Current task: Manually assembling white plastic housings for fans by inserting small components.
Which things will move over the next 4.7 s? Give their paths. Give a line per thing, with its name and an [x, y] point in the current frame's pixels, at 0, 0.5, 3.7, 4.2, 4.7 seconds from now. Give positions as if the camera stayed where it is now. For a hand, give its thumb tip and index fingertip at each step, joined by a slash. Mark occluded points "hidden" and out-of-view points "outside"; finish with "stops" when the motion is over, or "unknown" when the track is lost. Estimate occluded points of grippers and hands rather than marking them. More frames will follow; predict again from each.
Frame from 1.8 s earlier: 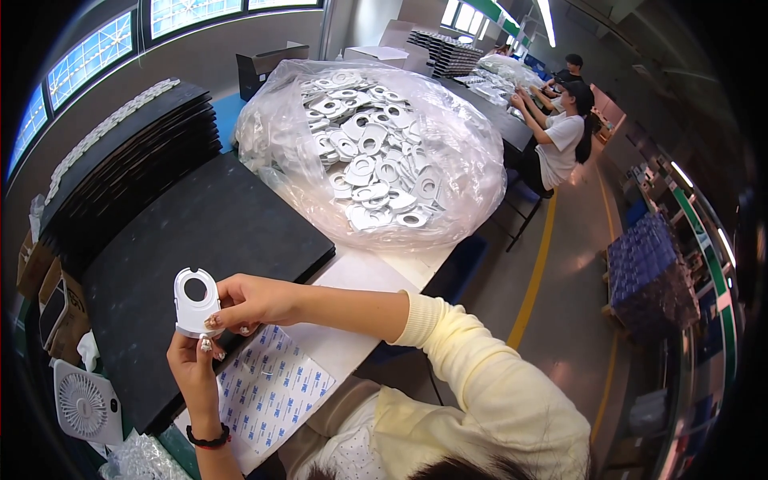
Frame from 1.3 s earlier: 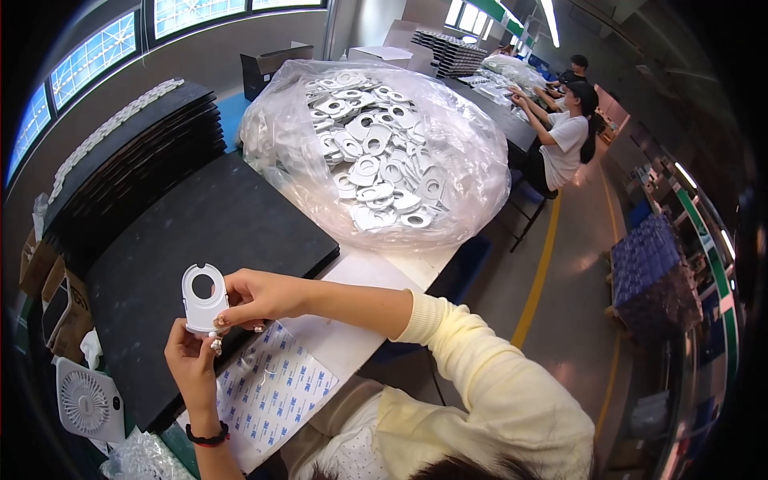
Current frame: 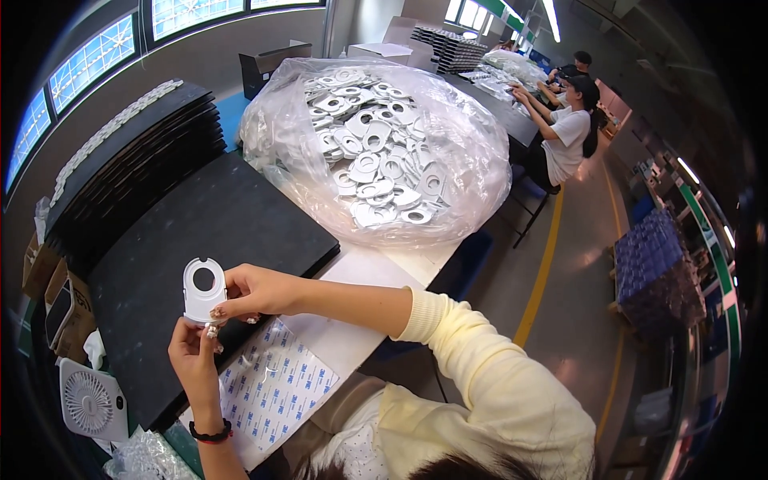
white plastic fan housing: [205, 290] [208, 289] [231, 266] [234, 267] [214, 292]
left hand: [210, 323]/[208, 327] [217, 321]/[198, 307] unknown
right hand: [217, 317]/[210, 310] [222, 316]/[215, 312] [252, 260]/[241, 250] [257, 265]/[246, 252] [237, 287]/[227, 274]

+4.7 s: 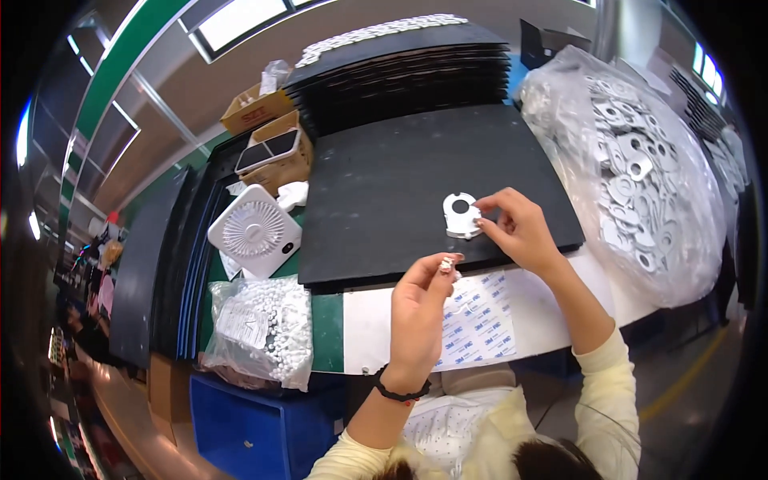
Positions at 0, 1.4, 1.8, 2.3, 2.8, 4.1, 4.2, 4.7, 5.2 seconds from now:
left hand: [451, 268]/[458, 258] [462, 277]/[464, 248] [447, 276]/[454, 248] [453, 275]/[459, 248] [366, 297]/[365, 264] [273, 337]/[267, 325] [270, 333]/[266, 324] [267, 325]/[256, 318] [257, 275]/[255, 255]
right hand: [486, 224]/[484, 207] [485, 240]/[479, 231] [480, 240]/[466, 234] [478, 245]/[476, 240] [500, 202]/[481, 200] [612, 175]/[625, 175] [617, 162]/[627, 160] [639, 155]/[612, 149] [599, 146]/[597, 153]

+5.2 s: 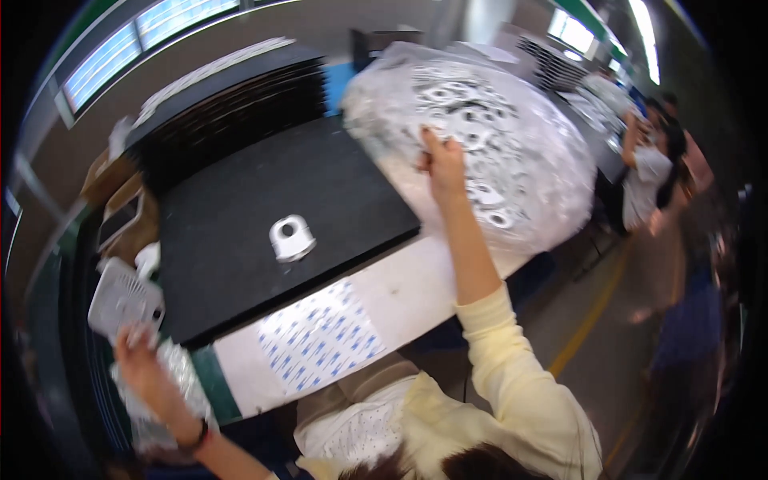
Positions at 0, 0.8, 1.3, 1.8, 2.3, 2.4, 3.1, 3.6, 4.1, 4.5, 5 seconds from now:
white plastic fan housing: [432, 138] [309, 285] [317, 326] [326, 350] [307, 252] [305, 248] [306, 249] [308, 244] [313, 243] [308, 250] [308, 252]
small white plastic peg: hidden [254, 237] [257, 234] [257, 237] [297, 256] [303, 267] [313, 275] [313, 274] [314, 274] [315, 273] hidden
left hand: [138, 346]/[131, 326] [245, 240]/[256, 230] [248, 241]/[258, 227] [253, 244]/[257, 234] [296, 269]/[293, 251] [302, 276]/[298, 257] [312, 285]/[307, 262] [313, 283]/[308, 263] unknown
right hand: [423, 131]/[424, 138] [325, 296]/[320, 291] [339, 322]/[334, 317] [351, 339]/[339, 336] [331, 256]/[328, 261] [331, 250]/[328, 256] [331, 252]/[326, 252] [332, 251]/[331, 248] [332, 254]/[331, 248] [329, 257]/[328, 253] [331, 265]/[326, 259]

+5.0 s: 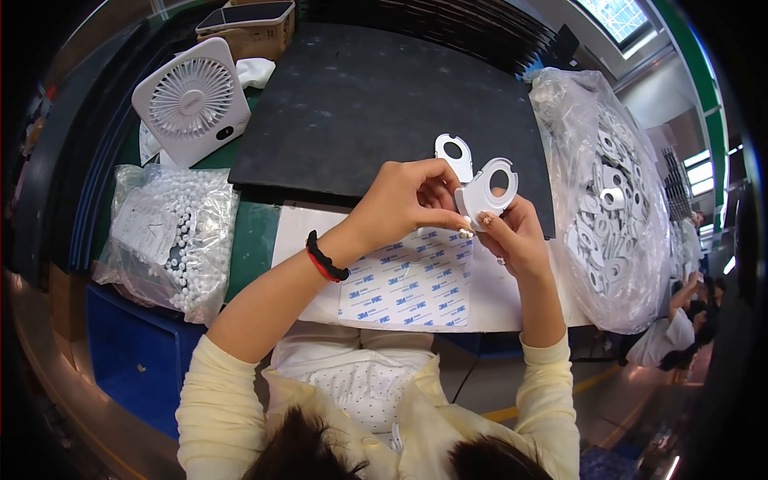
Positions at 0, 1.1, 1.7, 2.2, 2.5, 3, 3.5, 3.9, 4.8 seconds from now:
white plastic fan housing: [452, 157] [456, 162] [460, 163] [442, 156] [431, 149] [438, 154] stops
white plastic fan housing: [487, 192] [493, 171] [490, 175] [478, 171] stops
left hand: [462, 225]/[455, 198] [447, 180]/[449, 161] [446, 181]/[431, 179] [428, 196]/[447, 171] [421, 206]/[445, 170] [439, 217]/[451, 174] [434, 196]/[449, 158] [431, 176]/[425, 164] [410, 135]/[402, 140]
right hand: [482, 216]/[476, 205] [507, 177]/[505, 164] [499, 188]/[506, 172] [490, 176]/[497, 162] [512, 162]/[516, 155] [489, 182]/[498, 185] [506, 162]/[507, 178] [512, 158]/[506, 174] [523, 151]/[525, 174]

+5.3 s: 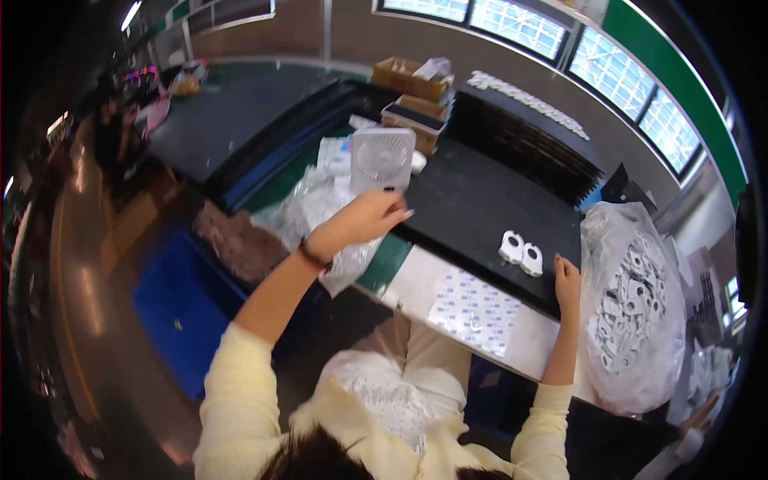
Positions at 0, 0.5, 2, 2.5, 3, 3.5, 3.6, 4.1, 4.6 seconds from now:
white plastic fan housing: hidden hidden [614, 275] [571, 265] [553, 263] stops
small white plastic peg: hidden hidden hidden [406, 193] [496, 231] [493, 234] stops
left hand: [407, 215]/[398, 214] [329, 252]/[332, 241] [330, 225]/[336, 215] [404, 194]/[410, 189] [500, 232]/[498, 235] [494, 239]/[492, 243] [494, 237]/[492, 242] stops
right hand: [561, 256]/[563, 274] [584, 265]/[582, 272] [624, 275]/[615, 265] [581, 262]/[552, 249] [562, 265]/[550, 262] stops

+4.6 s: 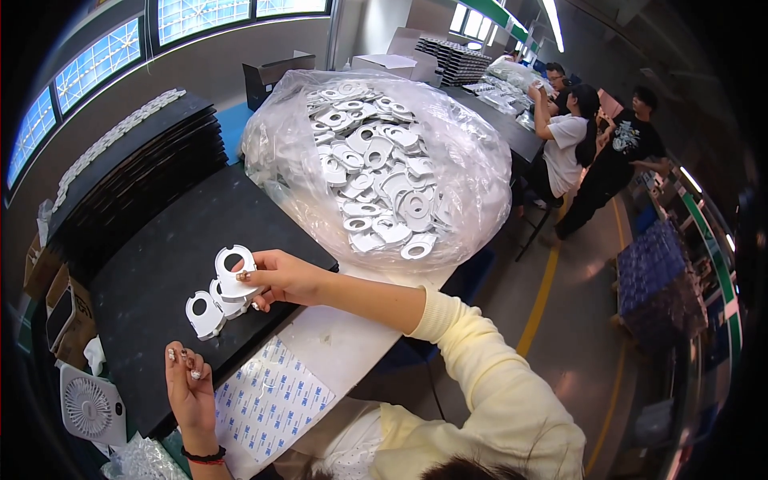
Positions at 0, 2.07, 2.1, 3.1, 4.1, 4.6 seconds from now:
white plastic fan housing: [238, 271] [237, 273] [237, 273] [236, 273] [236, 282] [234, 288]
right hand: [243, 276]/[234, 275] [242, 278]/[234, 278] [242, 279]/[234, 278] [241, 280]/[233, 276] [243, 302]/[235, 300] [245, 311]/[240, 308]

